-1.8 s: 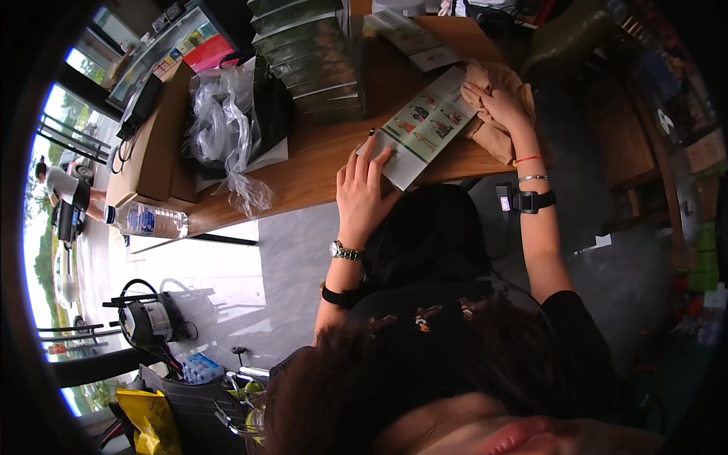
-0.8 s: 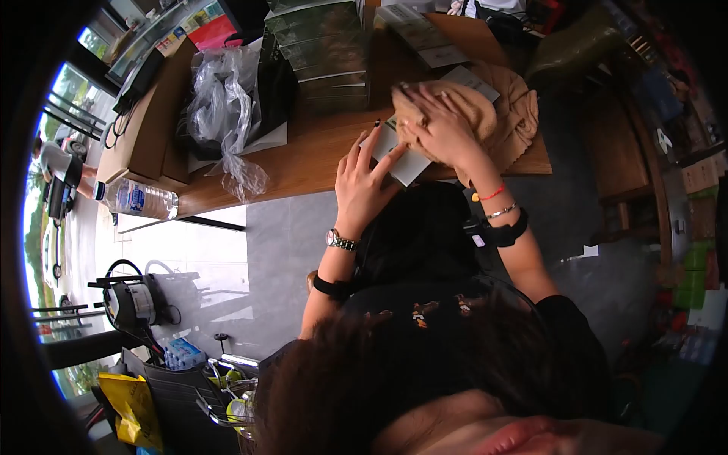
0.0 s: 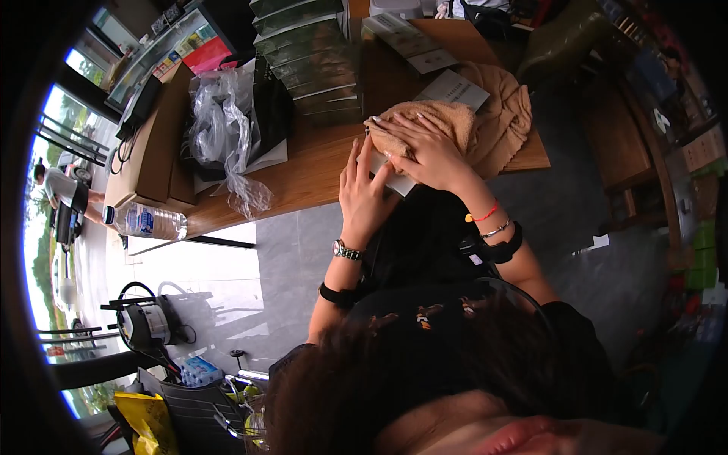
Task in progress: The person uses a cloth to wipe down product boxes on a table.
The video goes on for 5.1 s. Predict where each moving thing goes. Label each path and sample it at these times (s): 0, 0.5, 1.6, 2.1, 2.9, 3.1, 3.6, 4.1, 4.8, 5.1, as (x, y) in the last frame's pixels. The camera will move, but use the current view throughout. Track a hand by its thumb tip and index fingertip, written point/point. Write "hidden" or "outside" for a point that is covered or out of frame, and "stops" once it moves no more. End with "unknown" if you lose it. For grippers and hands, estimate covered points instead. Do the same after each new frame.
tan cloth: (466, 125) (494, 112) (463, 136) (496, 117) (498, 118) (501, 117) (455, 125) (495, 113) (449, 120) (494, 109)
flat green and white illustrated box: (428, 125) (426, 122) (417, 110) (408, 121) (419, 126) (425, 133) (427, 117) (416, 114) (397, 108) (404, 116)
left hand: (391, 187)/(394, 155) (397, 161)/(377, 138) (349, 141)/(338, 123) (354, 126)/(356, 120) (400, 166)/(361, 109) (380, 161)/(381, 142) (389, 163)/(380, 139) (396, 155)/(382, 145) (369, 150)/(360, 135) (382, 165)/(375, 143)
right hand: (389, 154)/(379, 119) (502, 63)/(490, 62) (361, 166)/(348, 122) (440, 88)/(451, 75) (475, 75)/(478, 83) (480, 77)/(478, 79) (361, 180)/(360, 147) (484, 63)/(484, 66) (375, 141)/(362, 108) (456, 63)/(454, 64)

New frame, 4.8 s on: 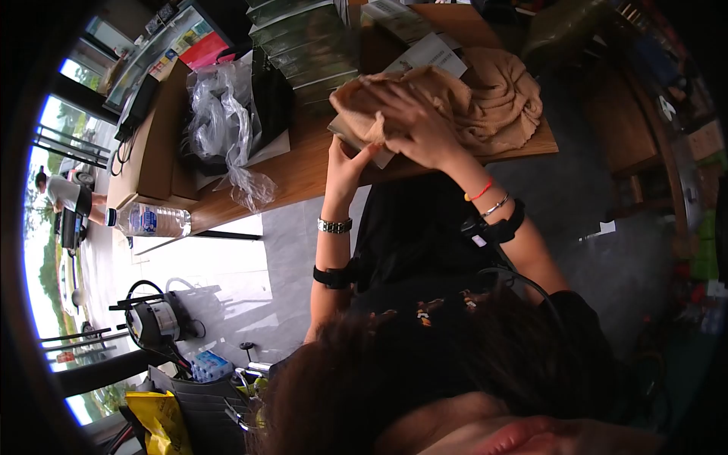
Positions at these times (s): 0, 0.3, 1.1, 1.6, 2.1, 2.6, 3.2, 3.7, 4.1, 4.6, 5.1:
tan cloth: (455, 105) (500, 94) (488, 107) (507, 108) (481, 126) (491, 121) (476, 116) (494, 106) (497, 113) (490, 104) (499, 110)
flat green and white illustrated box: (400, 93) (408, 101) (441, 111) (432, 122) (428, 109) (426, 107) (433, 113) (433, 111) outside outside (449, 29)
left hand: (373, 137)/(363, 122) (387, 152)/(379, 130) (395, 157)/(399, 129) (402, 184)/(376, 113) (401, 175)/(312, 120) (397, 171)/(356, 105) (394, 171)/(400, 138) (400, 160)/(384, 130) (432, 58)/(439, 19) outside (371, 74)/(394, 59)
right hand: (379, 127)/(365, 95) (459, 47)/(457, 48) (407, 96)/(434, 105) (413, 118)/(422, 107) (360, 162)/(365, 152) (407, 157)/(414, 148) (401, 115)/(386, 95) (516, 70)/(502, 68) (520, 70)/(511, 68) (512, 69)/(506, 67) (595, 29)/(543, 9)

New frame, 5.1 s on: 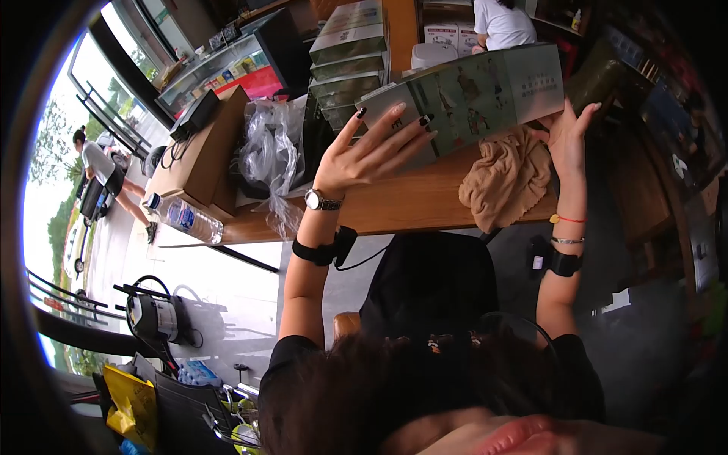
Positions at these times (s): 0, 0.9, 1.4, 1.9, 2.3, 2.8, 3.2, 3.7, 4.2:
flat green and white illustrated box: (466, 105) (343, 21) (346, 17) (355, 11) (376, 18) (448, 61) (317, 12) (366, 11) hidden
left hand: (402, 136)/(421, 127) (351, 96)/(320, 57) (369, 124)/(339, 80) (351, 39)/(349, 7) (436, 50)/outside (378, 105)/(399, 42) (327, 14)/outside (360, 33)/outside (386, 60)/(354, 26)
right hand: (588, 97)/(548, 83) (366, 38)/(355, 7) (429, 115)/(455, 85) (389, 10)/(387, 18) outside/(412, 7) (547, 32)/(527, 22) outside (398, 6)/(390, 2) (423, 89)/(444, 63)

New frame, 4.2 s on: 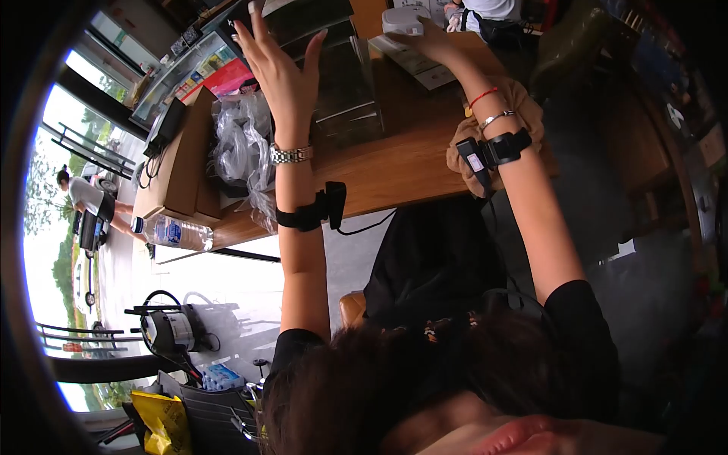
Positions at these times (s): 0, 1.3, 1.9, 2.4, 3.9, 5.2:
tan cloth: (491, 139) (496, 133) (407, 133) (445, 102) (431, 117) (429, 120)
flat green and white illustrated box: (415, 61) (408, 121) (416, 143) (418, 136) (414, 146) (415, 150)
left hand: (338, 28)/(290, 1) (428, 179)/(429, 153) (434, 189)/(381, 138) (427, 189)/(378, 139) (425, 188)/(411, 143) (426, 190)/(378, 144)
right hand: (392, 52)/(411, 22) (513, 150)/(537, 141) (400, 122)/(405, 81) (422, 96)/(416, 78) (402, 118)/(396, 83) (398, 132)/(397, 103)

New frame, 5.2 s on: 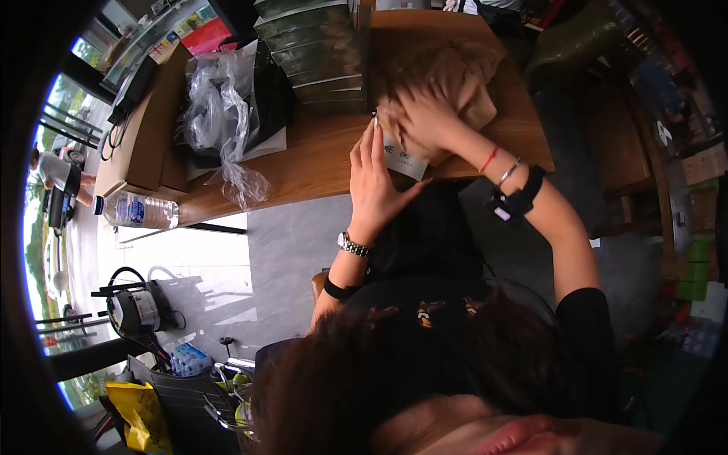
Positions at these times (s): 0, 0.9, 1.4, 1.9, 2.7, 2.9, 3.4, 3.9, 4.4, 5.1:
tan cloth: (441, 102) (439, 104) (445, 90) (435, 108) (431, 110) (431, 112) (431, 106) (443, 82) (439, 115) (460, 77)
flat green and white illustrated box: (412, 131) (414, 122) (415, 118) (426, 109) (423, 111) (421, 114) (417, 119) stops
left hand: (422, 175)/(379, 121) (422, 179)/(383, 123) (422, 178)/(415, 135) (415, 184)/(416, 136) (411, 180)/(414, 138) (421, 187)/(412, 138) (419, 195)/(424, 146) (421, 188)/(426, 145) (423, 190)/(424, 144) (430, 184)/(426, 145)
right hand: (394, 109)/(396, 78) (390, 133)/(388, 100) (413, 68)/(411, 43) (398, 165)/(390, 127) (395, 182)/(385, 129) (398, 130)/(391, 79) (380, 161)/(373, 122) (409, 69)/(419, 41) (444, 97)/(443, 95) (408, 76)/(411, 54)

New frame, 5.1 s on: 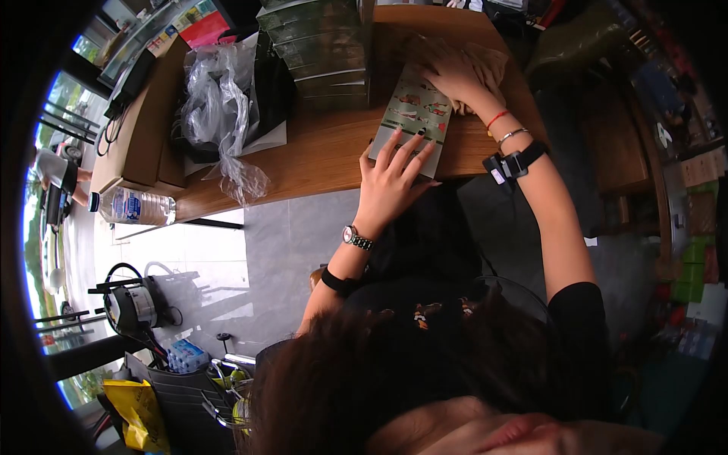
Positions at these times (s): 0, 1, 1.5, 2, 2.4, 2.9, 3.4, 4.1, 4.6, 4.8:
tan cloth: (464, 74) (432, 103) (458, 83) (433, 121) (475, 71) (458, 120) (479, 73) (488, 96) (485, 83) (471, 95)
flat green and white illustrated box: (419, 114) (423, 111) (432, 117) (436, 112) (436, 116) (444, 107) (439, 112) (425, 127) (426, 115) (438, 106)
left hand: (433, 181)/(430, 142) (417, 176)/(436, 153) (425, 177)/(429, 148) (427, 186)/(433, 162) (432, 190)/(440, 158) (427, 181)/(445, 155) (427, 172)/(444, 147) (408, 160)/(399, 144) (409, 146)/(397, 137) (415, 137)/(401, 133)
right hand: (411, 72)/(415, 49) (402, 81)/(400, 64) (426, 62)/(417, 54) (402, 132)/(385, 129) (436, 55)/(438, 43) (425, 140)/(406, 117) (456, 56)/(453, 57) (478, 68)/(469, 58) (474, 43)/(470, 52) (403, 105)/(403, 97)

